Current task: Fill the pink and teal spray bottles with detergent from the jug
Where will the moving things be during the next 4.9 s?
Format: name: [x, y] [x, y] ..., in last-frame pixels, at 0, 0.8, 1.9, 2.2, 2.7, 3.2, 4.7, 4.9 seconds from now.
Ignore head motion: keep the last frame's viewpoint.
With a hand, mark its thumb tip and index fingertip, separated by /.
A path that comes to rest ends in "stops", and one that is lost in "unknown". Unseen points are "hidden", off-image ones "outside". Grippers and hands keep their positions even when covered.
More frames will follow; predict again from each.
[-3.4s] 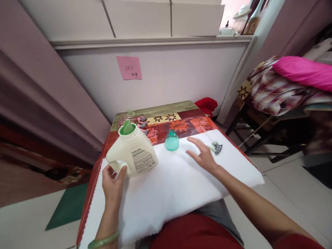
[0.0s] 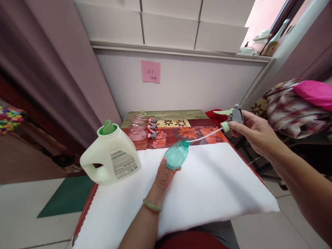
teal spray bottle: [176, 155] [177, 155] [178, 158] [179, 159] [178, 158] [180, 157] [181, 159] [183, 160]
gray and green spray head: [233, 116] [192, 130] [193, 130] [188, 131] [193, 131] [194, 132] stops
left hand: [165, 156]/[171, 150] [165, 156]/[173, 151] [163, 154]/[184, 157] [164, 154]/[185, 160] [164, 154]/[184, 158] [166, 155]/[179, 154] [180, 166]/[176, 153] [176, 164]/[184, 158]
right hand: [228, 123]/[228, 121] [191, 140]/[189, 130] [191, 139]/[185, 137] [189, 139]/[184, 140] [190, 140]/[185, 139] [191, 138]/[186, 140] [193, 139]/[187, 142] [195, 140]/[189, 143]

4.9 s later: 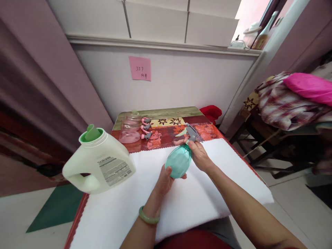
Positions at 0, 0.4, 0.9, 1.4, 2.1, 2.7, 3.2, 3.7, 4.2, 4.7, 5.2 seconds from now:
teal spray bottle: [178, 161] [176, 164] [174, 158] [175, 158] [173, 156] [175, 162] [172, 158] [176, 154] [208, 127] [209, 124] [211, 123]
gray and green spray head: [190, 132] [186, 135] [191, 133] [192, 137] [191, 132] [183, 138] [178, 136] [183, 131] [215, 111] stops
left hand: [171, 167]/[180, 158] [160, 157]/[185, 170] [183, 167]/[163, 152] [157, 162]/[179, 154] [173, 167]/[166, 150] [163, 156]/[177, 154] [160, 158]/[170, 151] [165, 156]/[171, 151] [181, 165]/[180, 158] [182, 167]/[177, 154] [184, 166]/[177, 154]
right hand: [189, 141]/[183, 144] [186, 145]/[178, 146] [187, 139]/[179, 141] [183, 144]/[179, 144] [184, 139]/[178, 140] [178, 147]/[172, 146] [169, 158]/[176, 135] [171, 164]/[178, 146] [203, 129]/[213, 123] [207, 128]/[216, 120] [220, 132]/[223, 133]

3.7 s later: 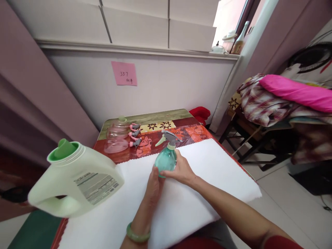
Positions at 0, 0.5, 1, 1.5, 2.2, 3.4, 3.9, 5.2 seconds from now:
teal spray bottle: [165, 161] [197, 129] [198, 126] stops
gray and green spray head: [170, 138] [202, 114] stops
left hand: [154, 165]/[162, 158] [172, 171]/[171, 165] [174, 173]/[168, 160] [176, 171]/[169, 159] [177, 170]/[170, 157] [171, 180]/[167, 166] [129, 224]/[115, 209] [136, 142]/[133, 135]
right hand: [160, 173]/[168, 152] [193, 132]/[202, 124] [196, 130]/[204, 121] [210, 133]/[212, 133] [204, 127]/[205, 128] [220, 150]/[219, 142] [224, 175]/[222, 160] [225, 181]/[222, 169]

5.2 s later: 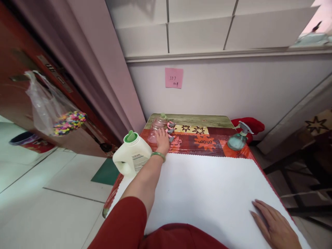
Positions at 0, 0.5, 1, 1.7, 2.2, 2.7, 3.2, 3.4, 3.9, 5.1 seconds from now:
pink spray bottle: [154, 139] [158, 144] [198, 176] [199, 171] [199, 171] [198, 198] [179, 167] [186, 159] [191, 156] [193, 158]
gray and pink spray head: [171, 140] [176, 142] [216, 172] [227, 152] [228, 153] [236, 147] [246, 152] [235, 161] [229, 167] [228, 168]
left hand: [169, 138]/[168, 132] [174, 138]/[172, 134] [210, 183]/[213, 177] [196, 182]/[193, 166] [189, 173]/[190, 164] [199, 212]/[206, 186] [178, 162]/[177, 160] [189, 163]/[182, 154] [194, 161]/[186, 153] unknown
right hand: [252, 218]/[254, 203] [252, 215]/[254, 202] [205, 177]/[204, 171] [217, 148]/[215, 161] [219, 151]/[216, 162] [232, 148]/[228, 161] [243, 154]/[245, 156] [237, 165]/[235, 163] [231, 175]/[235, 164] [170, 179]/[169, 172]

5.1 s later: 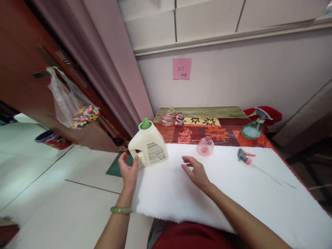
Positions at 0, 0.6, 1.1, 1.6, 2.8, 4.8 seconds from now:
white detergent jug with green spout: [148, 145] [150, 147] [162, 154] [156, 154] [162, 143] [160, 139]
right hand: [183, 164]/[182, 159] [176, 156]/[176, 148] [176, 159]/[175, 148] [177, 157]/[176, 147] [186, 146]/[185, 141] [188, 144]/[186, 140]

